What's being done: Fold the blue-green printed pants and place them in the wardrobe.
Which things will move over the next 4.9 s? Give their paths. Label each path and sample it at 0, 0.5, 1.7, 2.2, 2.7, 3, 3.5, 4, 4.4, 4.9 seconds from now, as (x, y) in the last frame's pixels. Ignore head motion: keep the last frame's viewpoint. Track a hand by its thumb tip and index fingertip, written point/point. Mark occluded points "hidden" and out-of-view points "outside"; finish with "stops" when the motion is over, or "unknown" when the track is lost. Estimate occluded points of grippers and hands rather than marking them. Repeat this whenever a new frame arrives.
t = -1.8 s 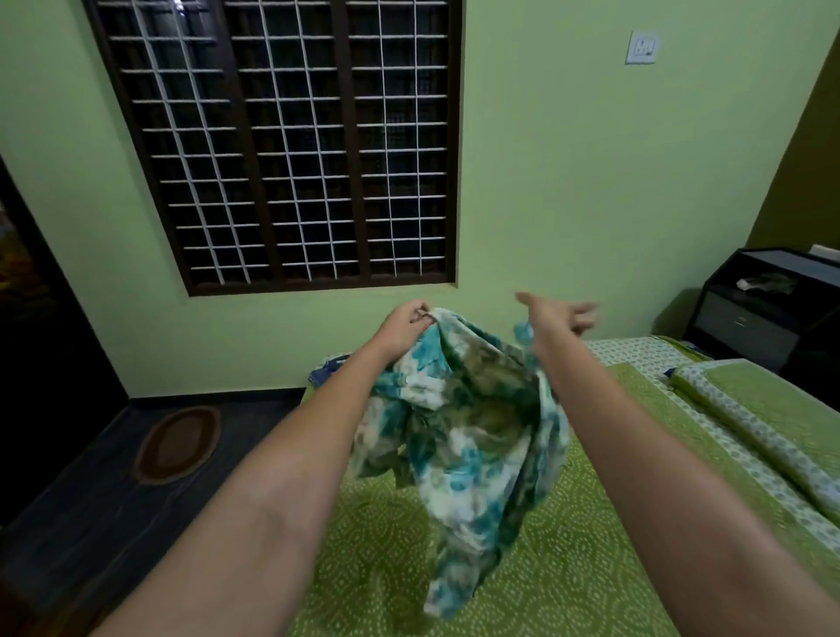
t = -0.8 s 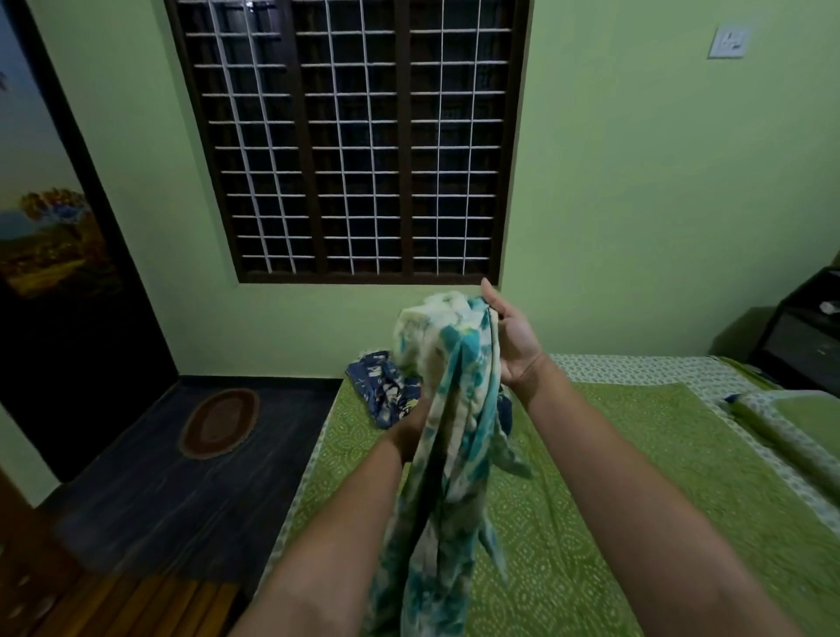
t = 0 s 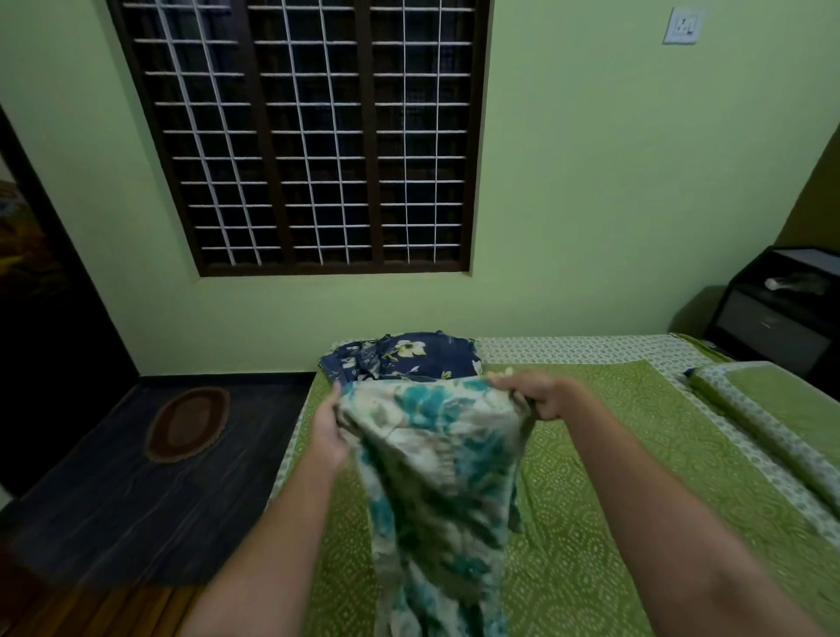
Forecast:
blue-green floral printed pants: (440, 493) (416, 426) (432, 469) (446, 411) (479, 369) (478, 365) (422, 386) (422, 401) (596, 519) outside
left hand: (356, 383)/(371, 398) (304, 285)/(298, 307) (299, 352)/(289, 348) (290, 257)/(289, 265) (503, 148)/(503, 141) (488, 180)/(499, 171) (446, 196)/(443, 194) (394, 255)/(395, 257) (510, 271)/(506, 275) (753, 433)/(730, 423)
right hand: (481, 368)/(482, 394) (538, 271)/(535, 286) (550, 334)/(570, 337) (573, 271)/(599, 282) (487, 148)/(486, 148) (483, 183)/(509, 157) (481, 300)/(437, 289) (519, 349)/(531, 332) (771, 335)/(763, 334) outside

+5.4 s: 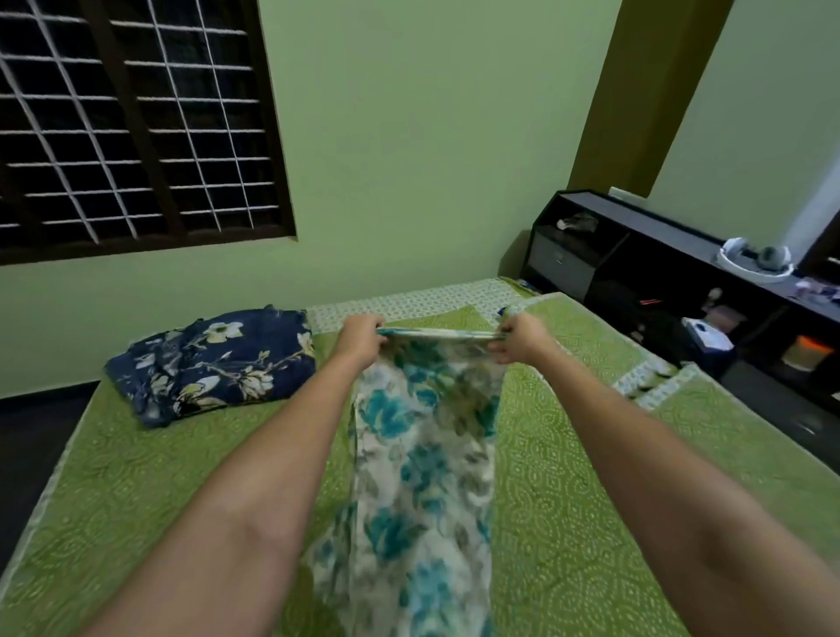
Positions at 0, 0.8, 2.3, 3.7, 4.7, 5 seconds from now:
blue-green floral printed pants: (423, 486) (424, 428) (432, 539) (430, 554) (407, 540) (417, 549)
left hand: (381, 341)/(381, 344) (395, 490)/(396, 489) (423, 463)/(412, 444) (292, 548)/(285, 557) (330, 510)/(327, 504) (310, 535)/(288, 537)
right hand: (503, 349)/(503, 350) (483, 485)/(478, 484) (451, 455)/(462, 441) (404, 542)/(411, 542) (366, 511)/(365, 513) (383, 528)/(393, 520)

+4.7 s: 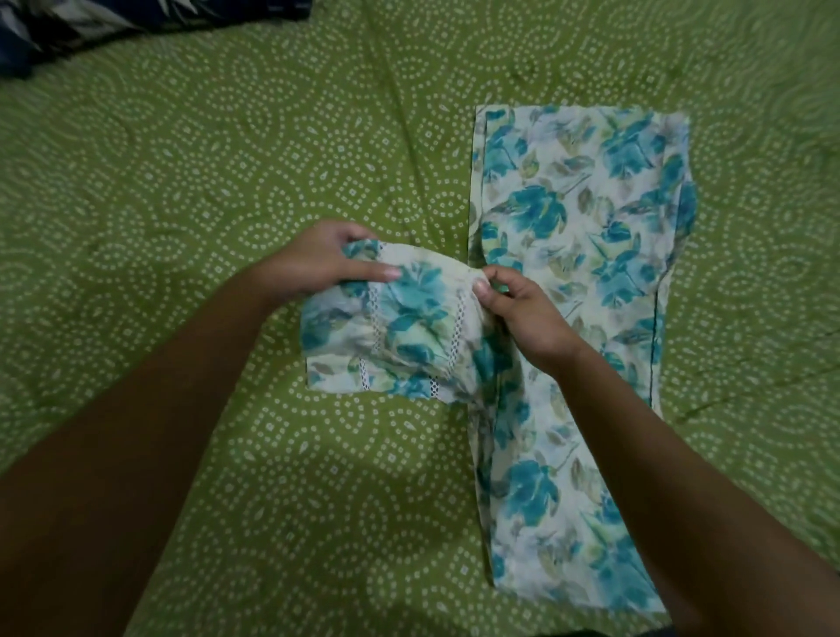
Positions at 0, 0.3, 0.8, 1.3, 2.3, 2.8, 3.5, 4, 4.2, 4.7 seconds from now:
blue-green floral printed pants: (564, 348) (565, 349) (564, 350) (589, 348) (563, 341) (581, 265) (556, 352) (552, 349) (559, 335) (563, 268)
left hand: (393, 276)/(384, 259) (357, 307)/(318, 301) (336, 348)/(305, 359) (574, 357)/(544, 359) (497, 457)/(534, 430) (515, 294)/(525, 315) (489, 415)/(483, 420) (488, 426)/(517, 380) (499, 393)/(522, 357) (482, 296)/(471, 303)
right hand: (469, 280)/(467, 284) (496, 306)/(513, 289) (460, 391)/(500, 345) (631, 334)/(542, 329) (653, 472)/(613, 445) (636, 316)/(611, 341) (641, 452)/(646, 457) (635, 424)/(585, 396) (628, 397)/(602, 372) (647, 296)/(653, 300)

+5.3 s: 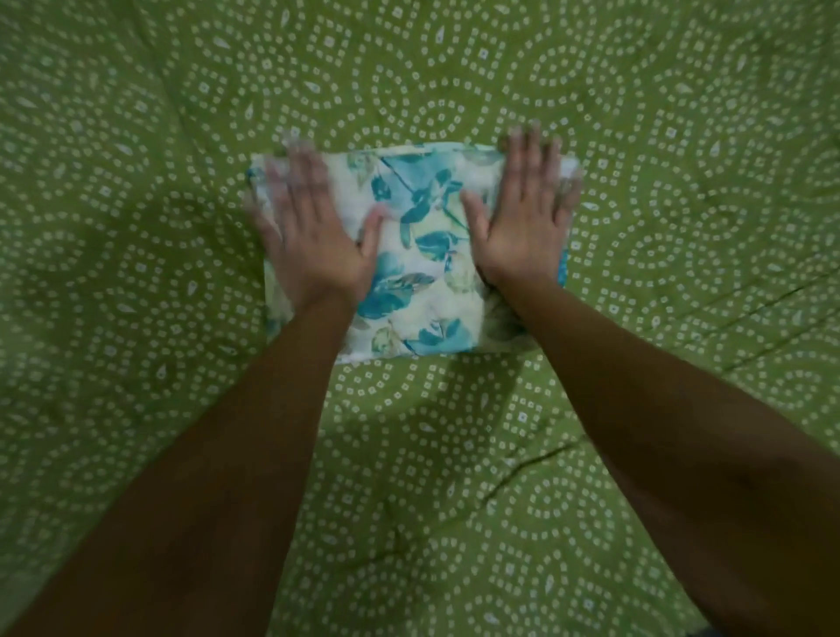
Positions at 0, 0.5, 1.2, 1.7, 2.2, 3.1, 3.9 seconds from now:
blue-green floral printed pants: (417, 252) (415, 282) hidden hidden hidden hidden hidden
left hand: (377, 205)/(302, 154) (307, 202)/(297, 223) unknown
right hand: (472, 190)/(526, 142) (501, 212)/(514, 241) unknown

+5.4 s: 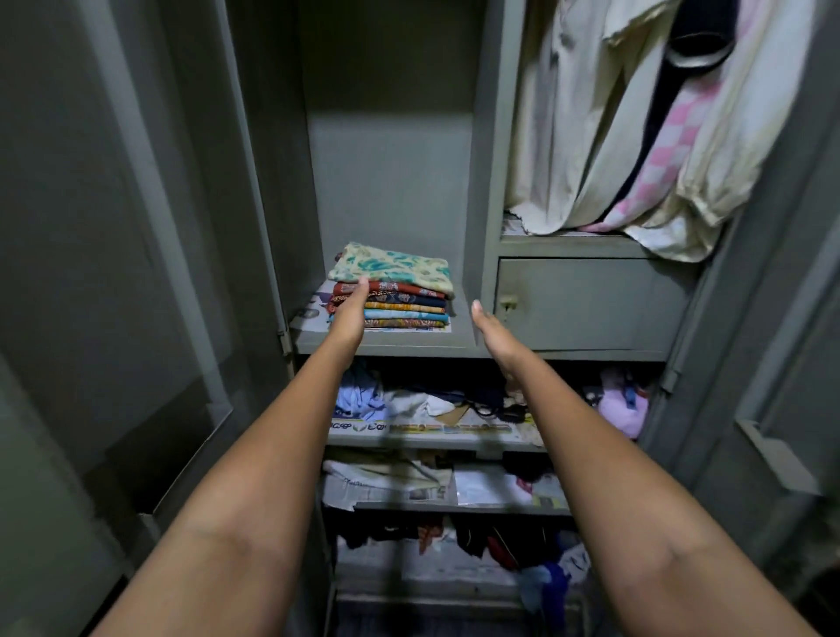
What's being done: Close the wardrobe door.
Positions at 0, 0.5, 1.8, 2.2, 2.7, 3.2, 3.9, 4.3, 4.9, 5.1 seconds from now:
blue wardrobe door with mirror: (138, 289) (138, 289) (138, 289) (138, 289) (138, 289) (138, 289) (138, 289) (138, 289) (157, 316) (208, 286)
left hand: (367, 267)/(374, 290) (585, 322)/(592, 342) unknown
right hand: (469, 300)/(478, 311) (732, 399)/(734, 411) unknown

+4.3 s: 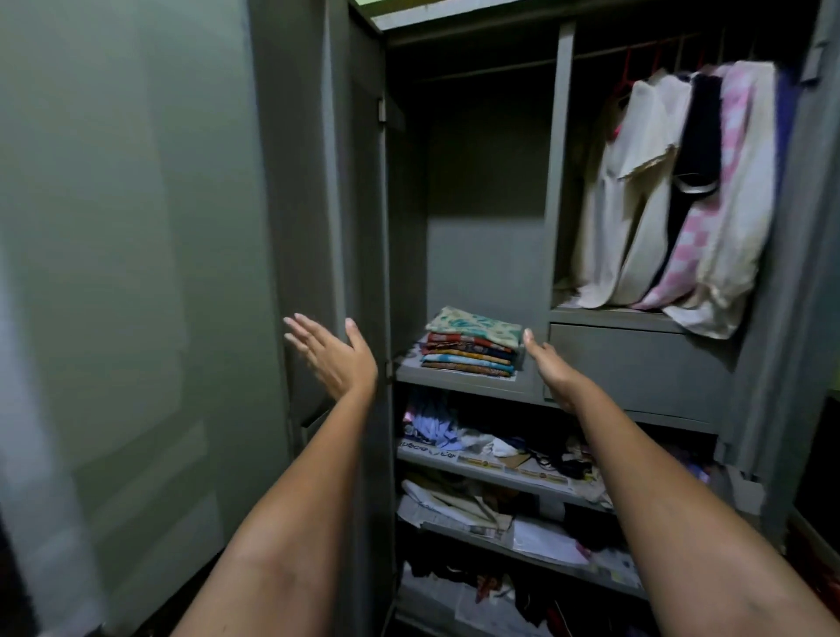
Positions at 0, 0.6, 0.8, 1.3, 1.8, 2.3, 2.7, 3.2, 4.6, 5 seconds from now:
blue wardrobe door with mirror: (325, 302) (332, 323) (354, 311) (410, 296) (430, 301) (428, 303) (441, 306) (451, 313) (449, 315) (449, 320)
blue wardrobe door with wheel handle: (794, 361) (794, 361) (794, 361) (794, 361) (751, 351) (672, 338) (652, 327) (663, 318) (639, 325) (636, 331)
left hand: (342, 324)/(290, 323) (344, 373)/(295, 374) (375, 387)/(345, 375) (455, 380)/(442, 330) (496, 394)/(494, 332) (503, 403)/(498, 343) (527, 389)/(508, 339) (538, 348)/(527, 325) (551, 377)/(534, 313) (551, 380)/(537, 319)
right hand: (519, 329)/(539, 344) (484, 352)/(510, 361) (511, 373)/(551, 367) (651, 393)/(730, 369) (726, 389)/(836, 387) (646, 395)/(687, 352) (575, 367)/(610, 333) (554, 363)/(575, 326) (552, 363)/(580, 319) (557, 378)/(571, 342)

